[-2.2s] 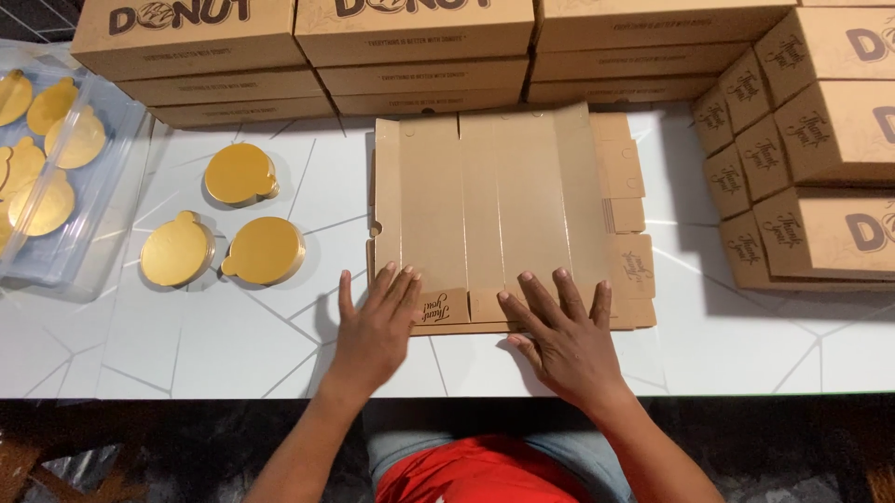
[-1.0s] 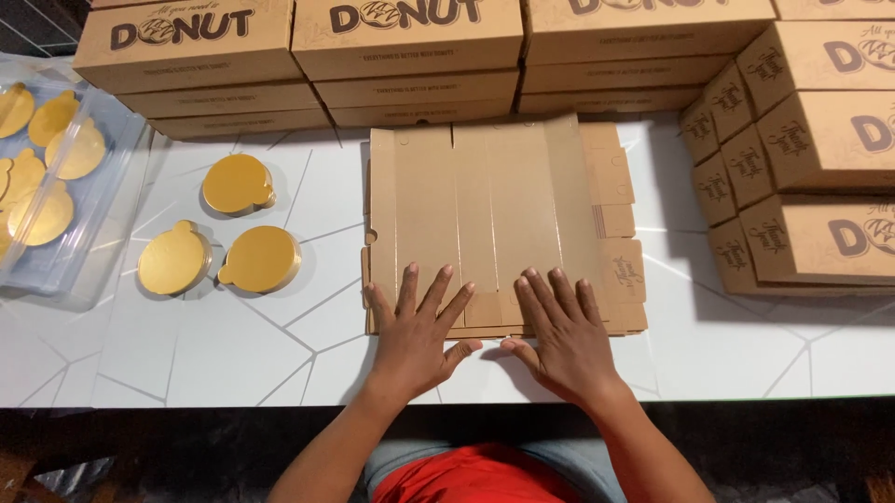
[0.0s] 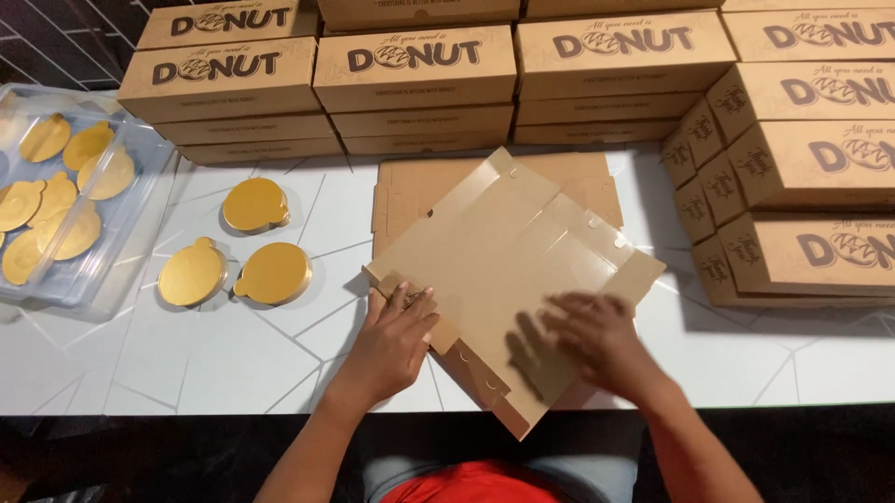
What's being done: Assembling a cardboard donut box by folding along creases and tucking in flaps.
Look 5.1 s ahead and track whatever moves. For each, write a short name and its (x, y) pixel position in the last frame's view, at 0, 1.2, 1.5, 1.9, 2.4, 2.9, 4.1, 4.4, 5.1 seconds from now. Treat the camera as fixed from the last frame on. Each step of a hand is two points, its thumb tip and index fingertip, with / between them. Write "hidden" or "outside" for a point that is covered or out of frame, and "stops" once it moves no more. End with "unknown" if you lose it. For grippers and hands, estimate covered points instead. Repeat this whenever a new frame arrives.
brown cardboard donut box: (510, 279) (513, 290) (518, 277) (505, 252) stops
left hand: (425, 335)/(437, 317) (400, 315)/(377, 285) (416, 273)/(420, 250) (436, 377)/(428, 309) (417, 353)/(413, 329) (415, 315)/(413, 310) (442, 365)/(437, 315) (462, 364)/(451, 320) (443, 344)/(438, 321)
right hand: (551, 342)/(544, 324) (569, 364)/(555, 361) (517, 386)/(497, 360) (504, 364)/(489, 343) (480, 377)/(495, 339) (469, 360)/(467, 328) (465, 364)/(472, 316) (465, 357)/(465, 315) (510, 378)/(498, 327)

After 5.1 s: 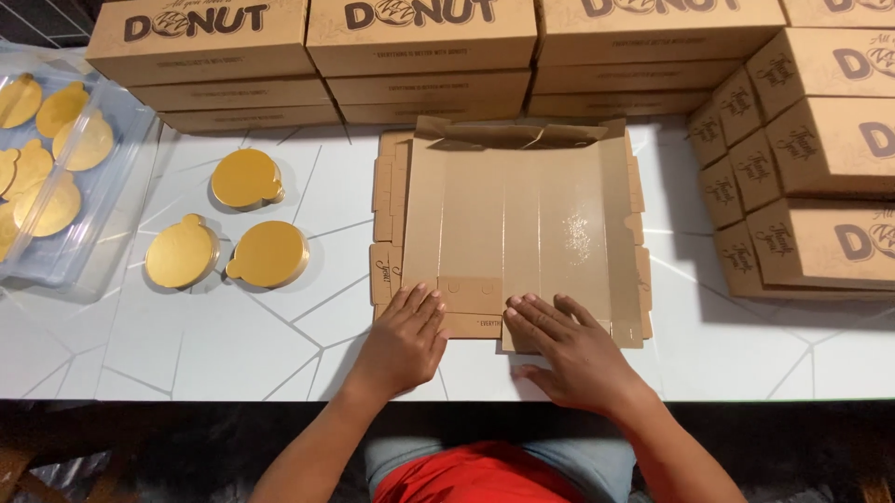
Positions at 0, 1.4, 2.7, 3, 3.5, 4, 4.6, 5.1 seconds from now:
brown cardboard donut box: (517, 232) (511, 226) (511, 212) stops
left hand: (449, 331)/(443, 306) (485, 344)/(485, 308) (522, 337)/(544, 297) (524, 334)/(542, 300) (525, 334)/(540, 299) (518, 333)/(527, 302) (518, 340)/(527, 304) (393, 317)/(412, 281)
right hand: (518, 367)/(507, 315) (555, 348)/(550, 324) (594, 344)/(594, 324) (566, 327)/(574, 292) (543, 358)/(557, 300) (589, 318)/(597, 279) (557, 330)/(568, 290) (603, 312)/(602, 272)

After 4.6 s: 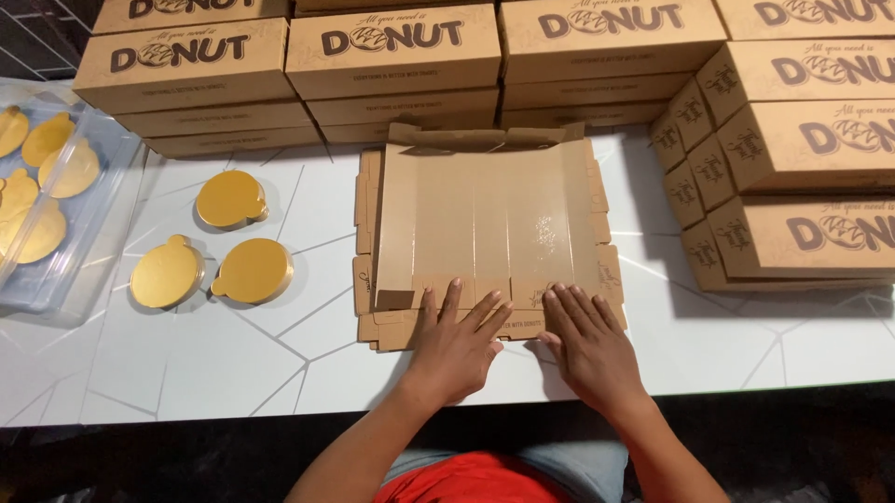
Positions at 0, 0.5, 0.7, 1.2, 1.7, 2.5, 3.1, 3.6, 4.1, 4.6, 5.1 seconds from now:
brown cardboard donut box: (487, 221) (491, 221) (490, 224) (497, 254) (486, 240) (477, 232) (480, 231) (479, 232) (475, 222) stops
left hand: (501, 343)/(509, 308) (378, 327)/(396, 291) (396, 315)/(398, 311) (442, 333)/(439, 314) (376, 277)/(372, 275) (353, 301)/(376, 295) (360, 299)/(379, 275) (397, 342)/(368, 286) (385, 296)/(376, 259) (390, 303)/(396, 268) (387, 300)/(392, 262)
right hand: (539, 333)/(547, 294) (582, 313)/(579, 274) (586, 311)/(584, 291) (606, 264)/(627, 225) (591, 184)/(594, 158) (604, 283)/(590, 275) (643, 289)/(591, 263) (599, 321)/(597, 277) (588, 291)/(576, 264) (559, 291)/(565, 275) (431, 305)/(433, 291)

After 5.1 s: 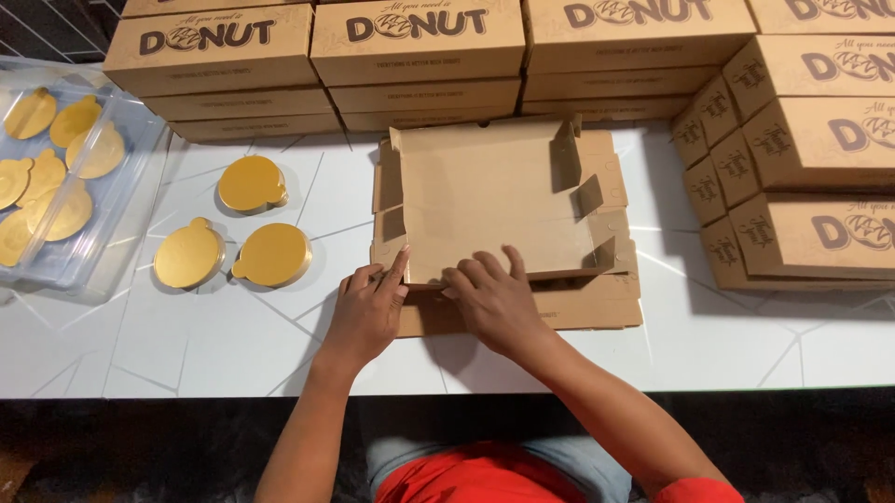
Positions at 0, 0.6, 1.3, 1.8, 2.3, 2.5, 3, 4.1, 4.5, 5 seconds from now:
brown cardboard donut box: (492, 207) (497, 223) (497, 216) (503, 232) (500, 244) (500, 237) (500, 235) (501, 227) stops
left hand: (402, 286)/(409, 249) (392, 258)/(378, 237) (389, 204)/(383, 203) (397, 240)/(382, 218) (371, 248)/(359, 231) (375, 241)/(371, 232) (390, 235)/(387, 223) (403, 239)/(388, 223) (393, 249)/(381, 226) (385, 248)/(383, 251)
right hand: (446, 292)/(448, 279) (465, 320)/(456, 312) (447, 308)/(452, 280) (431, 268)/(429, 237) (434, 268)/(434, 267) (430, 262)/(426, 257) (428, 257)/(424, 254) (416, 249)/(414, 255) (418, 258)/(415, 261) (442, 278)/(436, 252)

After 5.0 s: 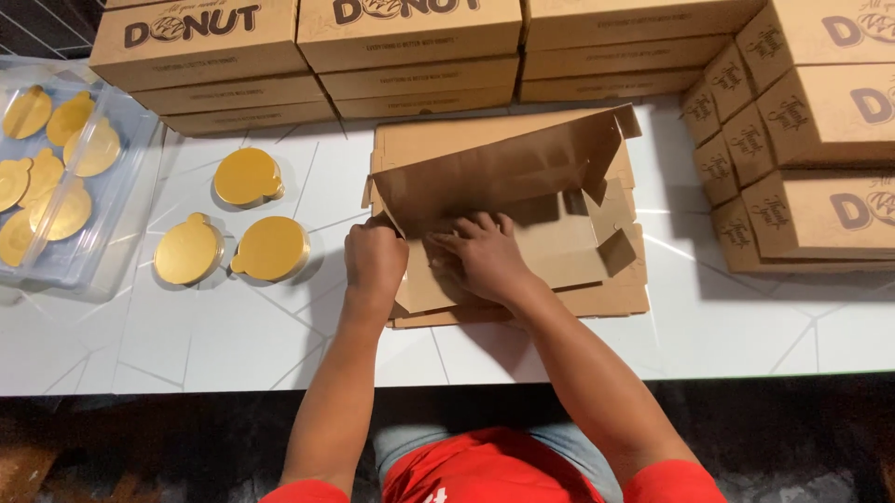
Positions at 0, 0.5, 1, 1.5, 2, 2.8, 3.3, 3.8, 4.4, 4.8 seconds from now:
left hand: (385, 239)/(384, 242) (389, 227)/(387, 239) (397, 244)/(377, 217) (480, 270)/(463, 250) (476, 268)/(462, 234) (524, 254)/(530, 250) (565, 229)/(568, 212) (570, 211)/(559, 221) (560, 224)/(554, 228) (561, 218)/(554, 233)
right hand: (444, 269)/(437, 242) (488, 269)/(493, 241) (490, 275)/(496, 235) (521, 257)/(551, 233) (540, 274)/(543, 240) (608, 191)/(602, 176) (591, 209)/(589, 201) (620, 203)/(625, 198) (606, 204)/(599, 211) (602, 205)/(598, 209)

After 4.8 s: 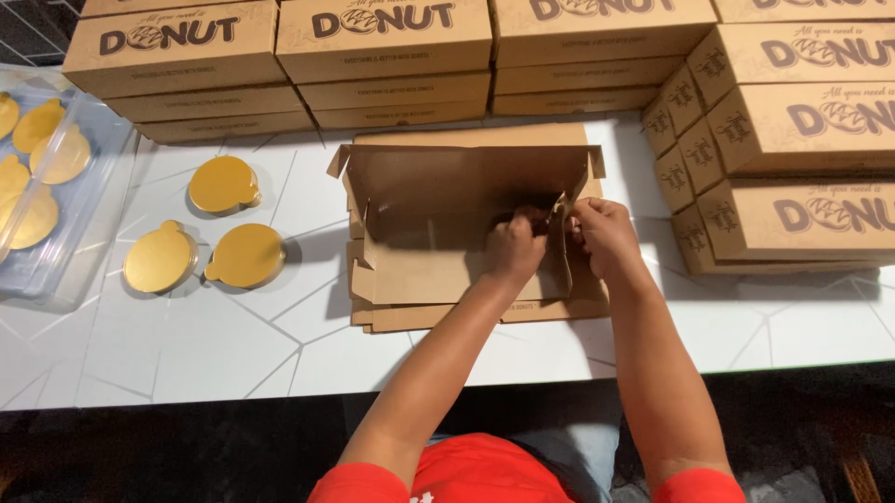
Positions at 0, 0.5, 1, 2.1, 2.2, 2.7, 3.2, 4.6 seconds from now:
left hand: (533, 225)/(526, 239) (542, 228)/(531, 248) (458, 236)/(460, 238) (371, 237)/(368, 244) (368, 233)/(368, 251) (378, 261)/(371, 260) (436, 317)/(431, 285) (441, 270)/(439, 266)
right hand: (570, 212)/(567, 216) (564, 208)/(567, 214) (565, 223)/(572, 218) (580, 218)/(581, 224) (583, 219)/(585, 221) (577, 250)/(584, 253) (533, 279)/(523, 267) (542, 261)/(529, 249)

